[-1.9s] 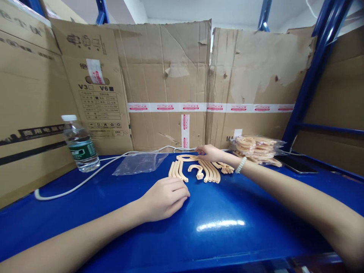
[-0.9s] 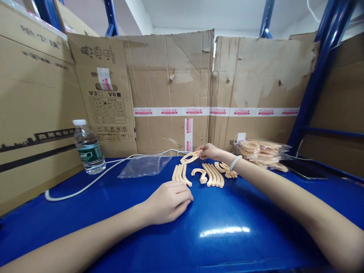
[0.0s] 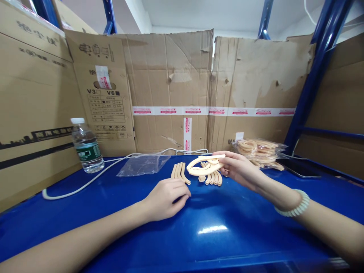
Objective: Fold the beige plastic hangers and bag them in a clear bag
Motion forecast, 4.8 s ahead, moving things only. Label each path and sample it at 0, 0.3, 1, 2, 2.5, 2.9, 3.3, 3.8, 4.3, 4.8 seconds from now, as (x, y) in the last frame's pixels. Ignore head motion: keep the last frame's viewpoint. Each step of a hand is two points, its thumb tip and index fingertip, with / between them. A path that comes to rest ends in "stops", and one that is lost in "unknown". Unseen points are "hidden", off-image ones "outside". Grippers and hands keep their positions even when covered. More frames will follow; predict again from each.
beige folding hanger body: (204, 165) (201, 180) (193, 183) (188, 211) (180, 228) (178, 232) (180, 221) (180, 209) (183, 199) (189, 195)
beige hanger end piece: hidden hidden hidden (225, 175) (228, 198) (235, 223) (248, 202) (238, 164) (237, 166) (235, 170)
left hand: (187, 195)/(191, 200) (185, 178)/(184, 180) (189, 179)/(185, 181) (199, 194)/(196, 206) (200, 203)/(193, 220) (198, 204)/(193, 219) (200, 195)/(200, 212) (195, 178)/(199, 187) (188, 171)/(191, 175) (194, 179)/(194, 174)
right hand: (217, 159)/(213, 156) (212, 168)/(207, 165) (210, 184)/(210, 185) (208, 193)/(215, 187) (210, 202)/(203, 206) (209, 209)/(206, 211) (219, 187)/(212, 192) (243, 166)/(234, 163) (222, 167)/(212, 159) (202, 213)/(197, 214)

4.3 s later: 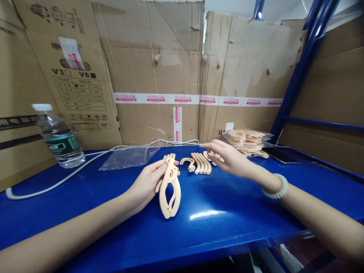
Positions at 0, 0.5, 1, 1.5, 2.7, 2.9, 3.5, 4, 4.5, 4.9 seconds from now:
beige folding hanger body: (169, 190) (175, 185) (174, 182) (169, 178) (172, 181) (172, 181) (172, 182) (172, 182) (177, 188) (173, 183)
curved beige hanger arm: hidden hidden (200, 162) (218, 151) (209, 160) (210, 161) stops
left hand: (174, 162)/(178, 165) (180, 170)/(181, 164) (182, 173)/(184, 174) (170, 166)/(175, 173) (176, 167)/(177, 175) (176, 167)/(177, 175) (177, 166)/(178, 174) (177, 167)/(179, 174) (187, 180)/(184, 173) (181, 177)/(181, 167)
right hand: (210, 156)/(201, 148) (188, 202)/(183, 203) (191, 187)/(187, 185) (207, 162)/(202, 159) (214, 167)/(209, 167) (215, 168)/(210, 167) (216, 171)/(211, 172) (210, 167)/(205, 165) (195, 194)/(184, 191) (195, 190)/(185, 178)

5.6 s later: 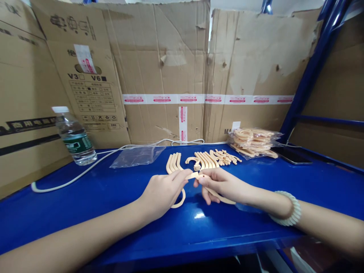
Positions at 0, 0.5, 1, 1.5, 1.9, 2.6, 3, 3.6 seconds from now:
beige folding hanger body: (179, 190) (178, 195) (169, 198) (179, 191) (182, 184) (178, 188) (176, 186) (166, 163)
beige hanger end piece: (219, 195) (207, 188) (229, 144) (221, 156) (221, 156) hidden hidden hidden
beige plastic hanger hook: (181, 201) (177, 208) (182, 201) (195, 188) (203, 172) (206, 181) (204, 190) (196, 162)
left hand: (186, 181)/(190, 174) (187, 184)/(182, 190) (186, 171)/(187, 178) (184, 168)/(183, 169) (180, 164)/(180, 164) (195, 195)/(190, 195) (192, 194)/(188, 200) (173, 173)/(175, 177)
right hand: (196, 179)/(198, 187) (195, 191)/(204, 201) (225, 144)/(221, 148) (223, 155)/(210, 153) (200, 200)/(197, 195) (198, 200)/(195, 194) (197, 201)/(196, 194) (198, 166)/(196, 164)

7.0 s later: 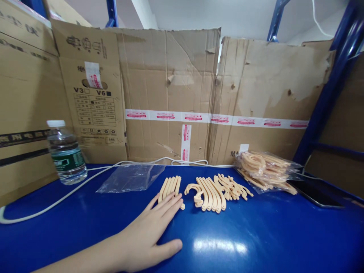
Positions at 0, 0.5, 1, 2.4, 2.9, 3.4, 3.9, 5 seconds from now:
beige plastic hanger hook: (195, 191) (195, 191) (195, 191) (195, 191) (195, 191) (190, 180) (193, 178) (193, 178)

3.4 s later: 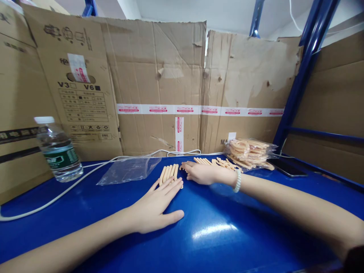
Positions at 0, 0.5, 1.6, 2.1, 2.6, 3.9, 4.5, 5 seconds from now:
beige folding hanger body: (163, 175) (163, 175) (163, 175) (163, 175) (163, 175) (163, 175) (162, 183) (171, 191)
beige plastic hanger hook: (185, 167) (188, 165) (188, 165) (188, 165) (188, 165) (189, 164) (188, 163) (191, 179)
left hand: (184, 213)/(186, 184) (184, 196)/(184, 176) (165, 194)/(167, 177) (165, 192)/(167, 179) (164, 192)/(167, 179) (162, 189)/(168, 180) (163, 187)/(169, 186) (174, 192)/(178, 197)
right hand: (187, 178)/(181, 170) (195, 163)/(190, 154) (208, 179)/(202, 179) (206, 183)/(203, 185) (206, 184)/(203, 186) (195, 165)/(192, 165) (186, 162)/(186, 163) (196, 179)/(192, 178)

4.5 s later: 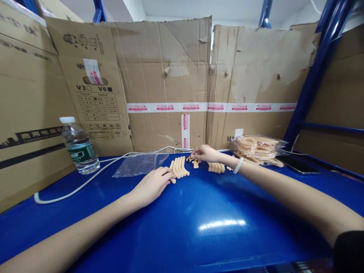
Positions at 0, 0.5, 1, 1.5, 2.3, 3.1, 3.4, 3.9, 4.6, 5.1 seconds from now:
beige folding hanger body: (170, 174) (178, 180) (179, 185) (175, 186) (174, 201) (172, 203) (173, 202) (173, 188) (178, 179) (175, 180)
beige plastic hanger hook: (194, 158) (197, 172) (192, 178) (203, 173) (198, 179) (201, 181) (201, 181) (199, 179) (196, 170) (188, 172)
left hand: (171, 180)/(176, 179) (180, 184)/(184, 188) (186, 193)/(179, 187) (188, 199)/(186, 182) (190, 202)/(185, 209) (192, 204)/(186, 213) (193, 205)/(186, 213) (191, 200)/(181, 198) (200, 192)/(196, 189) (199, 191)/(193, 191)
right hand: (192, 157)/(192, 159) (201, 172)/(198, 171) (199, 182)/(194, 183) (197, 188)/(200, 187) (195, 196)/(197, 195) (194, 201)/(199, 195) (195, 201)/(200, 197) (191, 199)/(197, 196) (207, 168)/(204, 169) (209, 169)/(206, 170)

